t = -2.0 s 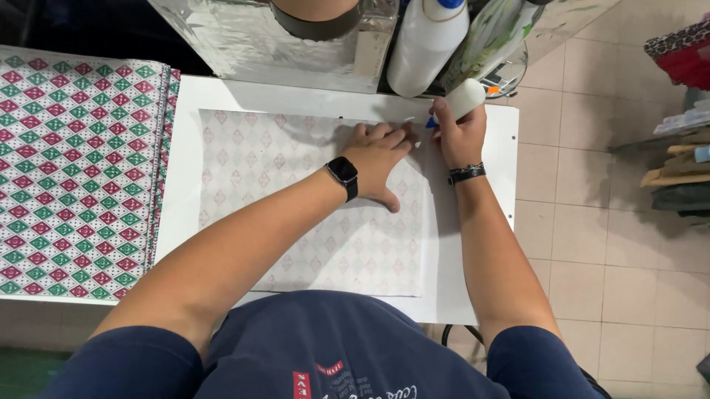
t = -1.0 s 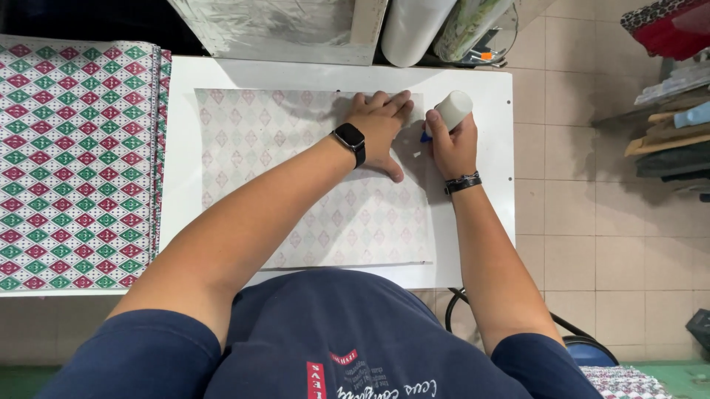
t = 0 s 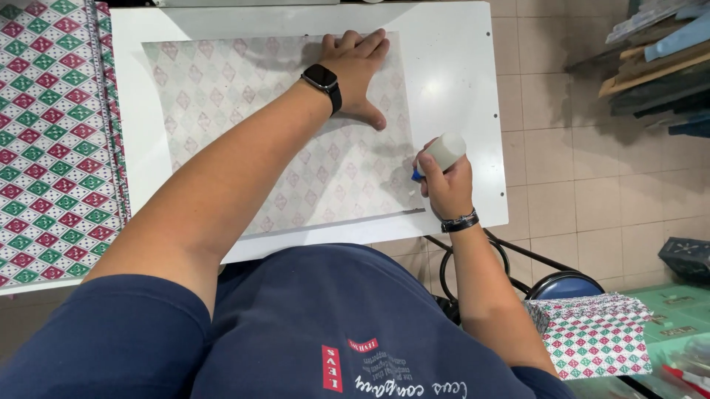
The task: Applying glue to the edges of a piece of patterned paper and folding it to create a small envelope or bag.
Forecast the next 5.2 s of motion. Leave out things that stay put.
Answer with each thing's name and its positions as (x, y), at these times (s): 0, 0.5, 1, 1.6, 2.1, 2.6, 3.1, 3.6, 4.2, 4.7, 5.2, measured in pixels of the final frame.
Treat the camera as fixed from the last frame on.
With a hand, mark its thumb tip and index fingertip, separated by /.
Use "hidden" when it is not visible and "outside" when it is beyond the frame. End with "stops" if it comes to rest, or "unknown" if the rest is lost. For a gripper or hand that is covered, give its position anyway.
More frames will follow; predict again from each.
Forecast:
glue bottle with blue nozzle: (440, 155) (462, 175) (441, 172) (292, 196) (237, 221) (202, 231) (279, 215) (351, 201) (421, 185) (498, 159) (461, 131)
diamond-patterned paper sheet: (286, 135) (288, 135) (284, 148) (269, 128) (256, 127) (251, 123) (261, 129) (274, 129) (278, 129) (290, 121) (291, 153)
left hand: (382, 132)/(386, 42) (383, 131)/(386, 41) (256, 184)/(259, 150) (219, 211)/(225, 152) (202, 222)/(219, 150) (200, 223)/(217, 150) (196, 225)/(216, 150) (199, 224)/(221, 150) (200, 224)/(222, 150) (203, 228)/(226, 158) (177, 237)/(216, 171)
right hand: (423, 152)/(423, 156) (457, 166)/(447, 171) (438, 162)/(435, 153) (287, 188)/(302, 176) (231, 215)/(251, 201) (189, 232)/(215, 214) (264, 215)/(287, 202) (332, 197)/(354, 190) (400, 178)/(421, 175) (504, 147)/(494, 149) (439, 127)/(469, 151)

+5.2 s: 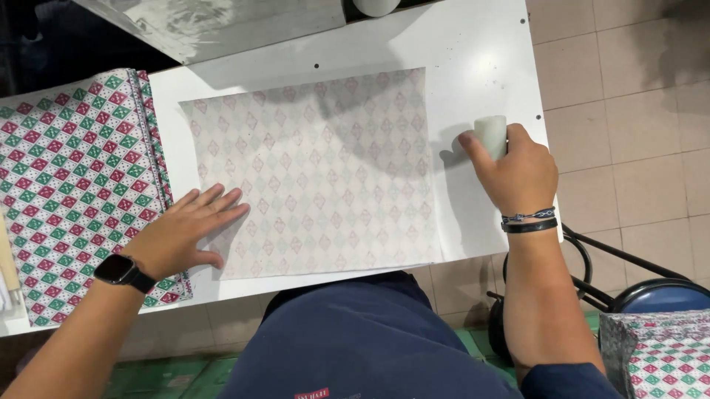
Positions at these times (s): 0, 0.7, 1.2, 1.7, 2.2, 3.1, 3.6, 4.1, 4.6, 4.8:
diamond-patterned paper sheet: (317, 177) (319, 168) (312, 206) (342, 242) (275, 239) (295, 188) (299, 180) (299, 179) (291, 188) (295, 183)
left hand: (222, 266)/(247, 205) (244, 276)/(257, 212) (280, 301)/(281, 247) (243, 239)/(274, 236) (237, 270)/(239, 259) (232, 231)/(225, 234) (237, 229)/(230, 231) (240, 228)/(231, 230) (258, 242)/(266, 220) (294, 237)/(292, 229)
right hand: (466, 138)/(505, 160) (525, 144)/(538, 161) (439, 272)/(443, 282) (382, 369)/(386, 371) (326, 343)/(338, 342) (290, 257)/(296, 219) (292, 256)/(306, 211) (293, 255)/(307, 211) (289, 271)/(296, 217) (289, 278)/(294, 220)

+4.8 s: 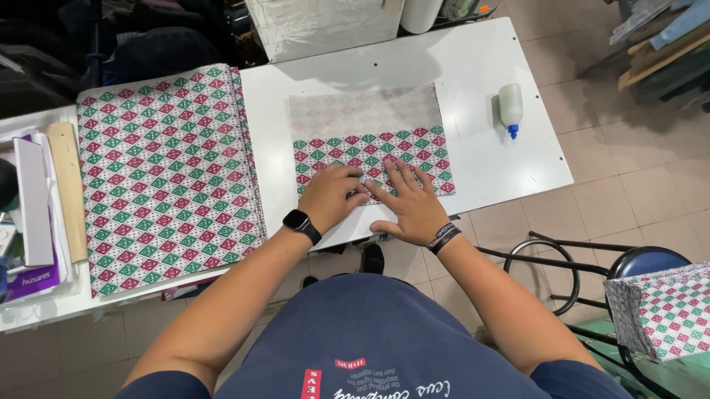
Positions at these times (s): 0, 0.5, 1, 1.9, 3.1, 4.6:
left hand: (365, 197)/(361, 194) (367, 202)/(352, 202) (313, 211)/(300, 212) (384, 215)/(382, 185) (382, 220)/(383, 187) (381, 213)/(401, 210)
right hand: (368, 229)/(366, 181) (384, 242)/(378, 197) (428, 233)/(442, 192) (462, 193)/(460, 191) (460, 185)/(458, 185) (417, 213)/(416, 210)

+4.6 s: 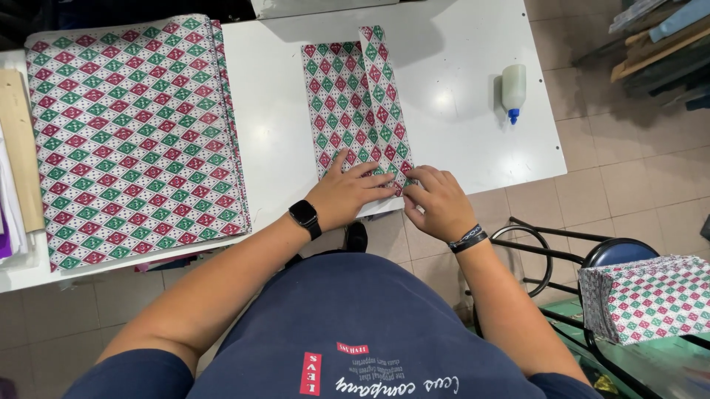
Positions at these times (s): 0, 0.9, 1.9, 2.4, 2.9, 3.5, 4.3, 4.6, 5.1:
diamond-patterned paper sheet: (357, 116) (356, 116) (358, 121) (354, 119) (355, 134) (354, 132) (363, 148) (364, 147) (374, 170)
left hand: (370, 194)/(391, 192) (370, 195)/(391, 194) (375, 201)/(389, 198) (369, 203)/(390, 187) (340, 172)/(331, 135) (338, 175)/(319, 132) (331, 181)/(333, 137) (331, 178)/(331, 134) (332, 216)/(349, 157)
right hand: (407, 196)/(406, 193) (400, 221)/(403, 183) (398, 111)/(395, 90) (385, 65)/(396, 33) (349, 199)/(345, 144) (391, 177)/(417, 130) (370, 271)/(378, 266) (386, 274)/(396, 277) (352, 283)/(371, 296)

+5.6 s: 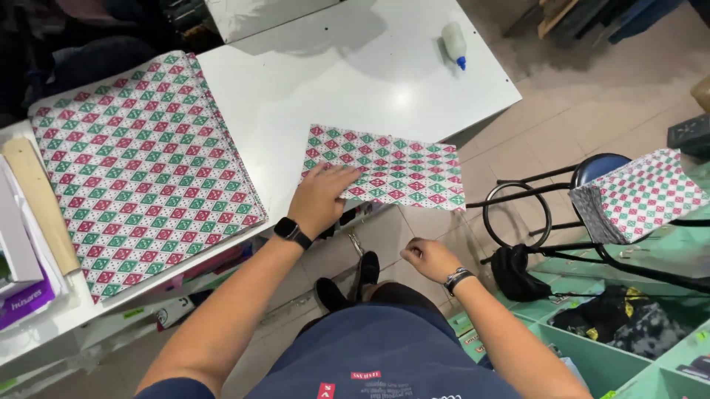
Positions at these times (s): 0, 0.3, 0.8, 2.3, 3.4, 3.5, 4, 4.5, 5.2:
diamond-patterned paper sheet: (384, 168) (429, 172) (476, 179) (536, 92) (481, 92) (483, 92) (571, 163) (589, 177) (560, 168)
left hand: (340, 194)/(361, 172) (355, 192)/(369, 180) (435, 189)/(444, 177) (487, 71)/(514, 48) (445, 50)/(448, 50) (450, 50)/(455, 49) (562, 77)/(575, 67) (615, 77)/(628, 67) (452, 97)/(421, 75)
right hand: (403, 252)/(407, 253) (441, 205)/(465, 174) (500, 182)/(497, 173) (543, 112)/(550, 104) (507, 120)/(513, 116) (510, 123)/(515, 116) (585, 131)/(521, 149) (534, 169)/(534, 173) (625, 148)/(634, 150)

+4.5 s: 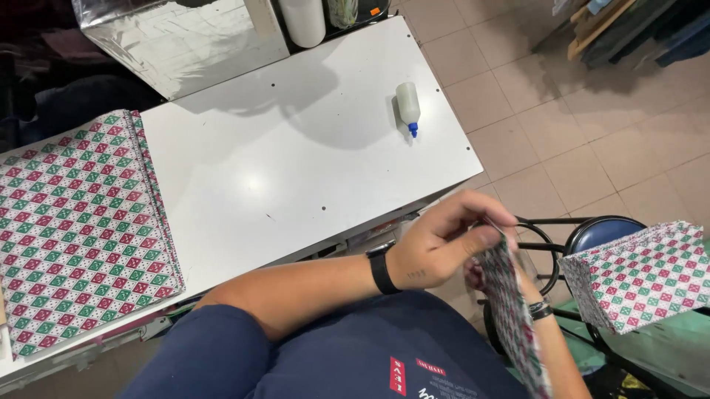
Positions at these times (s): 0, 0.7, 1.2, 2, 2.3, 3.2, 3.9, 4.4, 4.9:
diamond-patterned paper sheet: (510, 305) (529, 245) (557, 226) (501, 286) (498, 286) (573, 238) (663, 267) (662, 275) (646, 276)
left hand: (493, 234)/(510, 225) (390, 173)/(364, 143) (431, 217)/(415, 167) (508, 267)/(505, 267) (508, 268)/(505, 268) (483, 237)/(490, 223) (496, 260)/(496, 253) (529, 289)/(527, 285) (465, 272)/(467, 269)
right hand: (484, 256)/(487, 259) (607, 236)/(621, 237) (601, 228)/(604, 225) (512, 271)/(508, 271) (510, 273)/(506, 273) (680, 272)/(683, 278) (630, 312)/(620, 314) (617, 316)/(604, 314) (605, 313)/(587, 312)

